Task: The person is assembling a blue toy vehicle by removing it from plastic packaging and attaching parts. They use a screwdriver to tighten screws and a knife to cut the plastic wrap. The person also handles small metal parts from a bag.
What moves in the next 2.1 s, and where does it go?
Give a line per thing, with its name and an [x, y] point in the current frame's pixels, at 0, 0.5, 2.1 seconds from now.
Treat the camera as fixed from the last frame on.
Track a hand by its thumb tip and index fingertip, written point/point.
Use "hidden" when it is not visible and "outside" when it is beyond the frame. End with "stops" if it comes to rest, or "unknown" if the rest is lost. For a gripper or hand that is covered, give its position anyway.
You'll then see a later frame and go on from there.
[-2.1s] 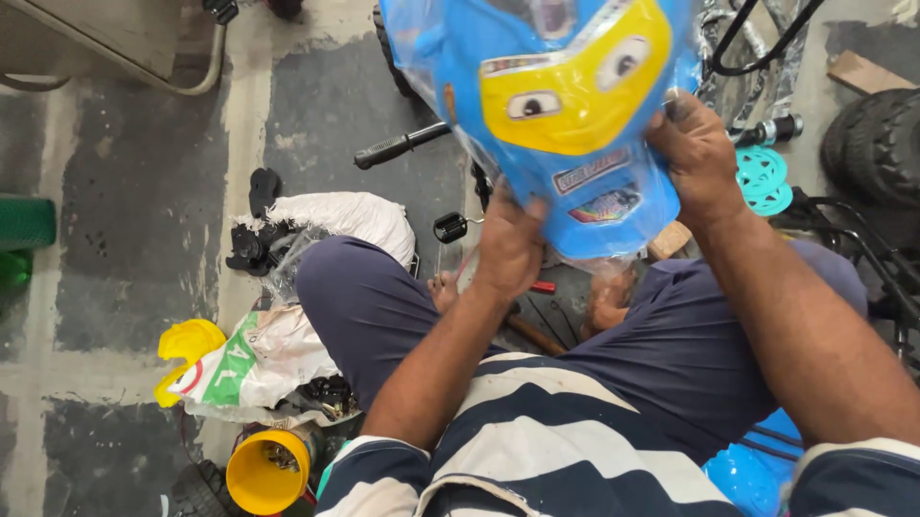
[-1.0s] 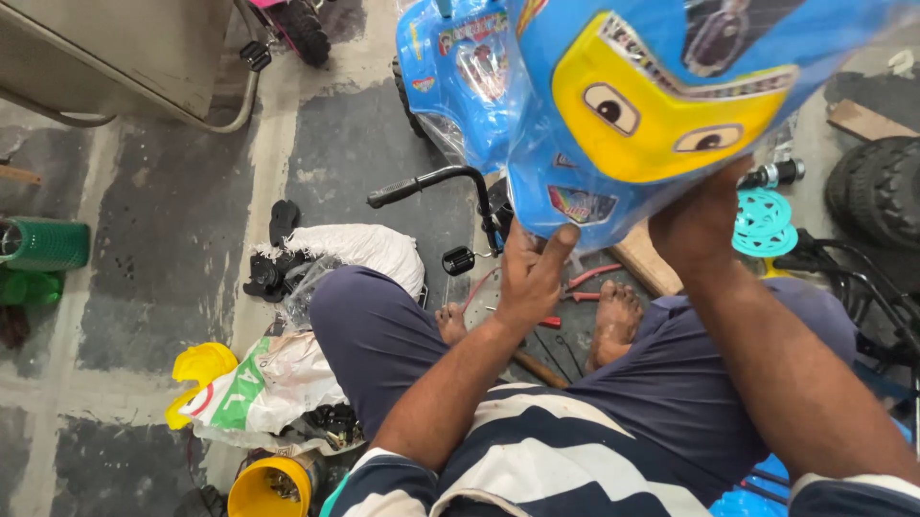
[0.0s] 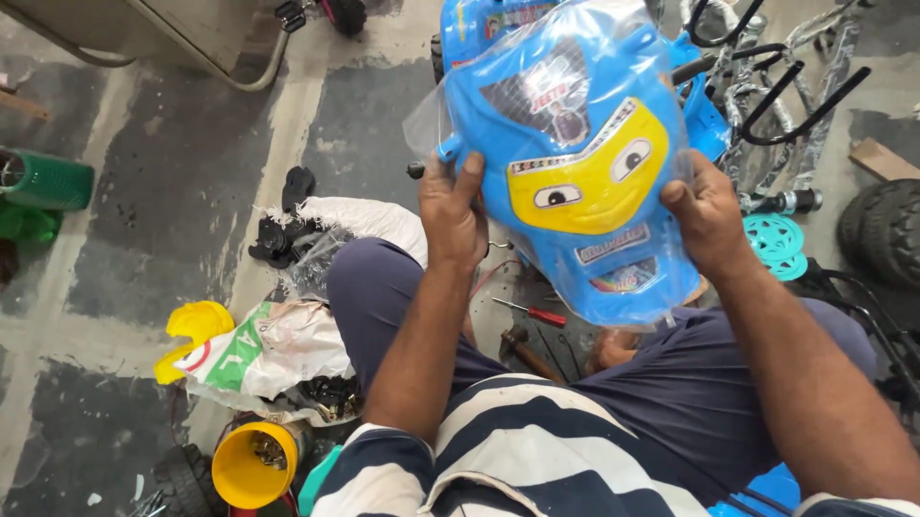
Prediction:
blue toy front cover with yellow face in plastic wrap: [575, 161] [578, 188] [650, 254]
left hand: [479, 157]/[474, 140] [493, 198]/[481, 166] [375, 326]/[368, 327]
right hand: [674, 186]/[650, 159] [664, 210]/[656, 181] [701, 267]/[721, 228]

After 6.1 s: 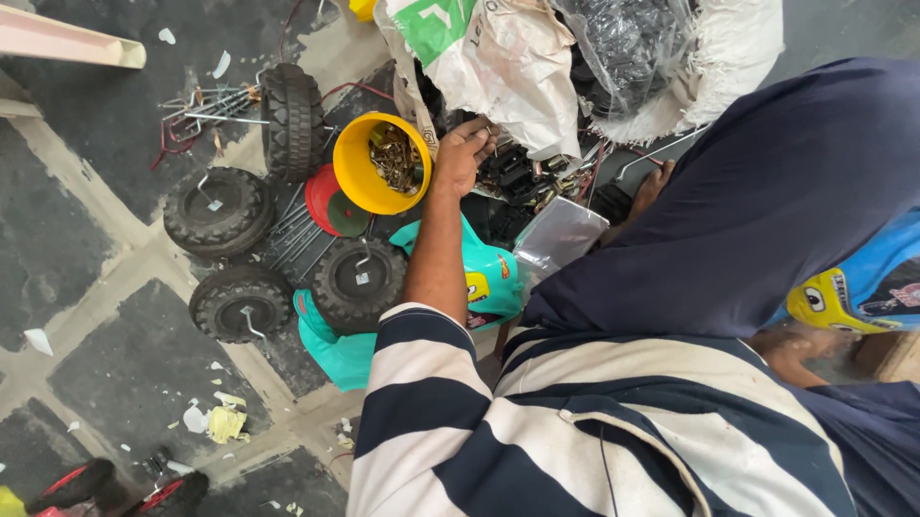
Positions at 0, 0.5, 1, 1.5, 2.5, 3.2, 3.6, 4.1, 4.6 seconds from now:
left hand: [486, 131]/[490, 120] [493, 137]/[486, 135] [522, 115]/[509, 102] [472, 157]/[452, 151] outside outside outside outside [804, 214]/[803, 196]

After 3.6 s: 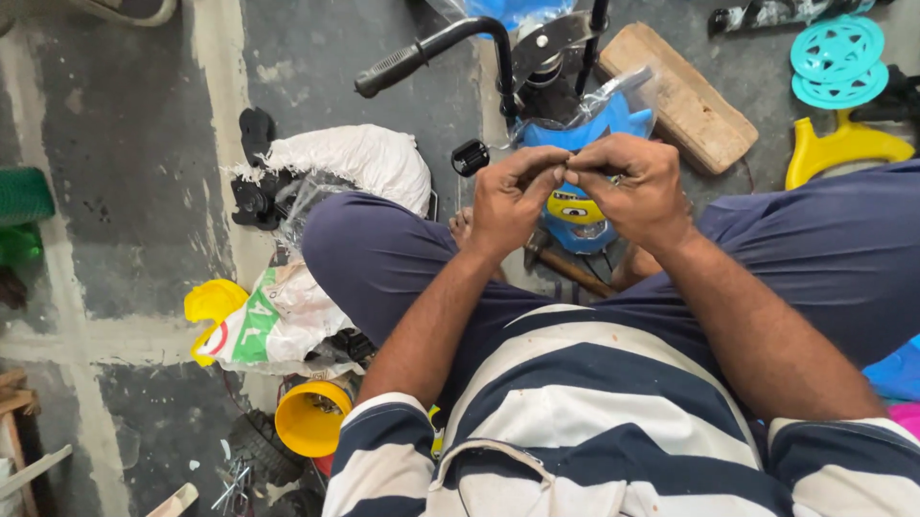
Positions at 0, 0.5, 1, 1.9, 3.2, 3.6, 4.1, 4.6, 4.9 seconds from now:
blue toy front cover with yellow face in plastic wrap: [582, 194] [582, 194] [578, 191] [531, 224] [533, 229] [532, 236] [533, 238] [514, 239] [484, 208]
small metal screw with nut: [565, 165] hidden hidden hidden [535, 162] [537, 166] [537, 168] [521, 168] hidden
left hand: [561, 169]/[565, 154] [513, 139]/[504, 127] [530, 178]/[522, 169] [504, 160]/[505, 135] [531, 166]/[536, 152] [535, 173]/[538, 152] [533, 180]/[539, 156] [519, 178]/[525, 159] [480, 167]/[478, 149]
right hand: [571, 172]/[574, 159] [582, 152]/[582, 143] [631, 112]/[638, 105] [573, 149]/[593, 150] [551, 173]/[545, 160] [547, 176]/[542, 162] [546, 174]/[543, 164] [532, 168]/[515, 102] [509, 159]/[492, 136]

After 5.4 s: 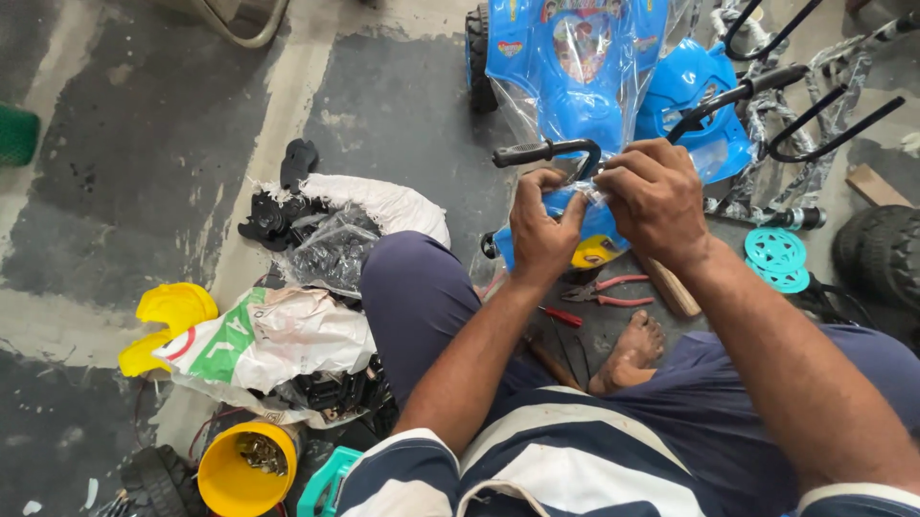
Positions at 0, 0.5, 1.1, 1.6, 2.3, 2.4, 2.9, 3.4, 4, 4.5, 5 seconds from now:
blue toy front cover with yellow face in plastic wrap: [582, 233] [571, 226] [568, 227] [572, 226] [572, 232] [574, 231] [599, 224] [623, 218] [639, 191] [650, 195] [640, 194]
red-handled screwdriver: [555, 313] [555, 313] [555, 313] [555, 313] [555, 313] [555, 313] [555, 313] [559, 308] [565, 302] [710, 210] [694, 221]
black tricycle handlebar with fork: [589, 148] [585, 162] [585, 163] [583, 154] [589, 164] [590, 162] [604, 167] [604, 155] [604, 139] [621, 140] [614, 137]
left hand: [581, 196]/[557, 178] [560, 173]/[559, 144] [565, 174]/[566, 151] [564, 210]/[523, 189] [569, 172]/[565, 167] [574, 173]/[566, 167] [587, 164]/[574, 168] [596, 159]/[578, 162] [603, 155]/[589, 149] [615, 155]/[598, 150] [607, 152]/[592, 149]
right hand: [605, 186]/[599, 181] [595, 171]/[592, 169] [592, 163]/[590, 160] [595, 176]/[583, 150] [586, 180]/[589, 157] [589, 177]/[591, 156] unknown

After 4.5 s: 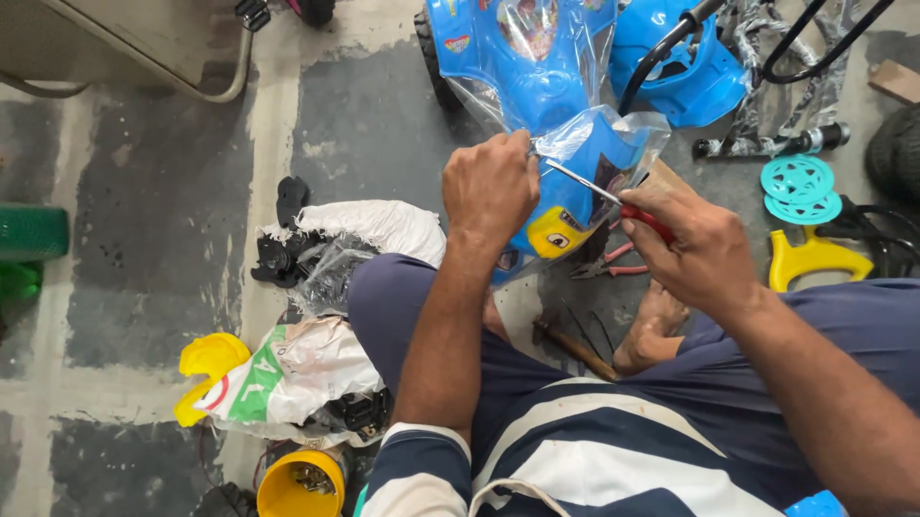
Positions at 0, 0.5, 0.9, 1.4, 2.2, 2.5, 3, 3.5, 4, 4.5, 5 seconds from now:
blue toy front cover with yellow face in plastic wrap: [578, 190] [569, 191] [562, 192] [557, 201] [536, 199] [559, 208] [595, 264] [611, 316] [595, 327] [606, 309] [606, 309]
red-handled screwdriver: [615, 200] [619, 210] [676, 279] [662, 260] [571, 129] [620, 133] [681, 211] [640, 240] [622, 259] [760, 335] [594, 295]
black tricycle handlebar with fork: [543, 141] [529, 138] [542, 137] [542, 149] [532, 136] [578, 137] stops
left hand: [536, 157]/[520, 155] [529, 156]/[514, 155] [518, 157]/[506, 151] [514, 162]/[502, 161] [505, 149]/[509, 111] [544, 179]/[538, 140] [612, 258]/[615, 228] [607, 279]/[606, 267] [568, 280]/[556, 267] [487, 298]/[492, 298] [554, 262]/[550, 249]
right hand: [626, 224]/[624, 194] [630, 246]/[628, 220] [669, 288]/[654, 281] [660, 275]/[644, 269] [546, 155]/[570, 84] [592, 168]/[593, 158] [647, 233]/[641, 226] [636, 263]/[637, 243] [635, 287]/[632, 258] [762, 351]/[766, 330] [625, 324]/[631, 296]

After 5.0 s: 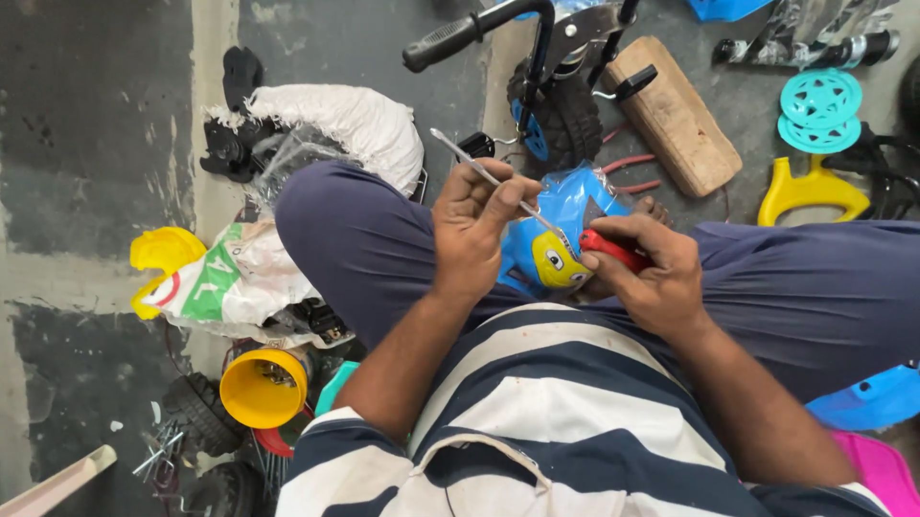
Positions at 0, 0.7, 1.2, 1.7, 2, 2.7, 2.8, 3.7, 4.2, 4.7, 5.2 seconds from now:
blue toy front cover with yellow face in plastic wrap: [558, 237] [558, 237] [558, 237] [574, 242] [553, 261] [431, 192] [432, 192] [412, 190] [397, 190] [401, 188] [415, 190]
red-handled screwdriver: [553, 230] [551, 204] [624, 166] [670, 149] [660, 166] [473, 96] [467, 96] [484, 113] [479, 129] [475, 124] [472, 124]
black tricycle handlebar with fork: [543, 9] [543, 9] [543, 9] [543, 9] [543, 9] [419, 94] [415, 101] [411, 108] [395, 113] [397, 113] [405, 109]
left hand: [510, 187]/[507, 171] [555, 206]/[556, 196] [591, 189]/[590, 175] [569, 209]/[566, 193] [578, 220]/[588, 194] [479, 126]/[419, 108] [475, 122]/[405, 79] [467, 135]/[447, 79] [463, 131]/[439, 87] [464, 124]/[441, 91] [471, 130]/[446, 107]
right hand: [586, 258]/[597, 227] [595, 242]/[591, 222] [635, 189]/[658, 174] [662, 166]/[675, 148] [612, 210]/[639, 140] [497, 134]/[481, 91] [498, 132]/[475, 92] [498, 115]/[468, 96] [480, 108]/[459, 93] [472, 106]/[457, 87] [478, 115]/[460, 107]

